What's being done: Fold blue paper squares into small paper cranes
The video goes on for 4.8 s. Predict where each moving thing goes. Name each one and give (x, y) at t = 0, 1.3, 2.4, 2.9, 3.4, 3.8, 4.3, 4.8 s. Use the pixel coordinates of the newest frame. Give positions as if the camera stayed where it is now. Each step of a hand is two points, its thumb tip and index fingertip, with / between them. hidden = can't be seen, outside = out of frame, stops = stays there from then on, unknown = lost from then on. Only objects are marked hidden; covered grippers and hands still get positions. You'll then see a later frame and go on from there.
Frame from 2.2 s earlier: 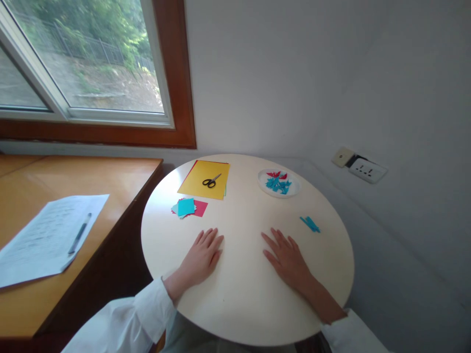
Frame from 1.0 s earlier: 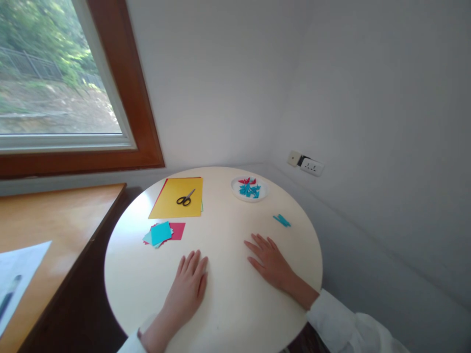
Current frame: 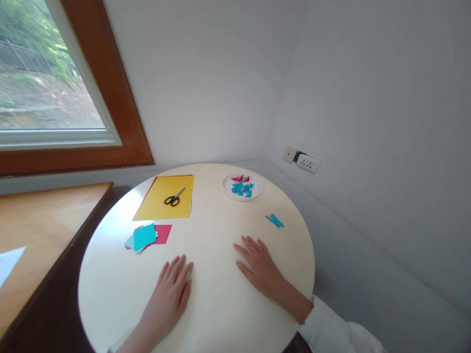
left hand: (187, 283)/(193, 266) (202, 247)/(206, 251) stops
right hand: (239, 263)/(235, 247) (249, 188)/(240, 189) (245, 180)/(238, 180) (245, 181)/(239, 180) (245, 181)/(242, 182) (243, 184)/(243, 185) (237, 180)/(237, 184) (238, 179)/(232, 179)

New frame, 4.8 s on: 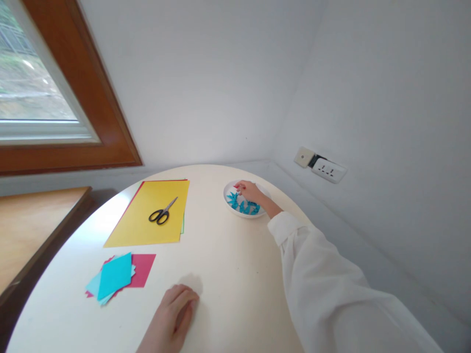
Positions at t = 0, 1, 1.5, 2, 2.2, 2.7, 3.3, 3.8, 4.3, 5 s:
right hand: (242, 188)/(234, 187) (242, 191)/(232, 194) (244, 194)/(233, 199) (250, 197)/(240, 202) (253, 198)/(244, 203) (263, 198)/(255, 204) (261, 198)/(249, 200) (264, 194)/(253, 195) (260, 192)/(252, 192) (266, 188)/(258, 189)

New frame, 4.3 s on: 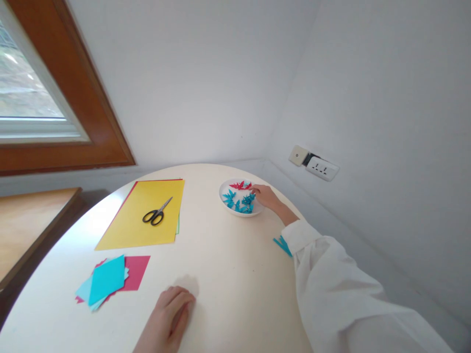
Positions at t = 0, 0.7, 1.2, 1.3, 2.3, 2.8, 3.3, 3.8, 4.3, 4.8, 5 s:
left hand: (190, 302)/(196, 308) (190, 303)/(195, 307) (188, 298)/(193, 306) (187, 298)/(193, 306) (172, 305)/(180, 299) (171, 308)/(179, 296) (178, 304)/(188, 290) (187, 334)/(194, 284) unknown
right hand: (256, 192)/(247, 191) (262, 188)/(254, 188) (267, 180)/(259, 182) (269, 179)/(261, 180) (255, 224)/(246, 230) (231, 261)/(226, 262) (231, 272)/(223, 276) (214, 314)/(204, 274) unknown

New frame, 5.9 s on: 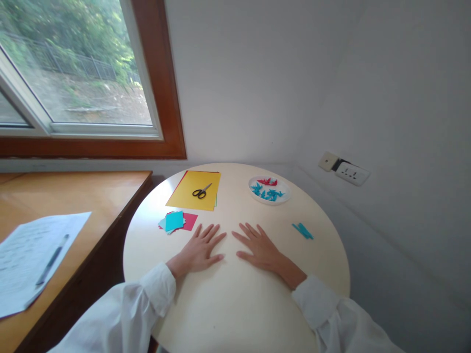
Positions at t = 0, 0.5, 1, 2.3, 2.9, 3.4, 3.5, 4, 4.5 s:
blue paper square: (174, 221) (174, 221) (174, 221) (191, 207) (228, 227) (234, 236) (238, 235) (242, 243) (242, 247)

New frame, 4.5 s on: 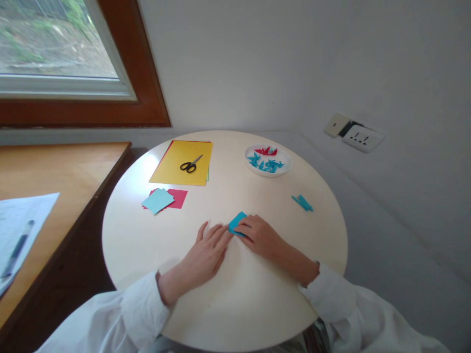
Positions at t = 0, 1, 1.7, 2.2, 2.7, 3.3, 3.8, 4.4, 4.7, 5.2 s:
right hand: (238, 234)/(235, 234) (240, 222)/(241, 229) (240, 218)/(240, 221) stops

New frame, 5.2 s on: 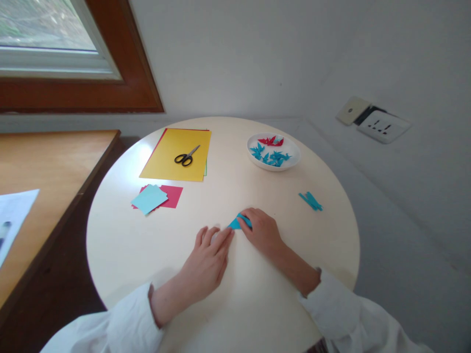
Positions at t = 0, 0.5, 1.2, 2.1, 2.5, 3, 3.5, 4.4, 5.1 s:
left hand: (223, 254)/(236, 234) (221, 256)/(235, 236) (227, 253)/(236, 229) (231, 249)/(235, 230) (233, 247)/(238, 231) (232, 247)/(239, 229) (232, 246)/(238, 229) (249, 253)/(248, 224) (243, 229)/(244, 224)
right hand: (240, 218)/(240, 220) (240, 218)/(240, 219) (240, 218)/(241, 219) (241, 218)/(241, 219) (240, 218)/(241, 217) (248, 220)/(247, 207) (266, 227)/(251, 217) (261, 238)/(245, 229) (261, 237)/(254, 223)

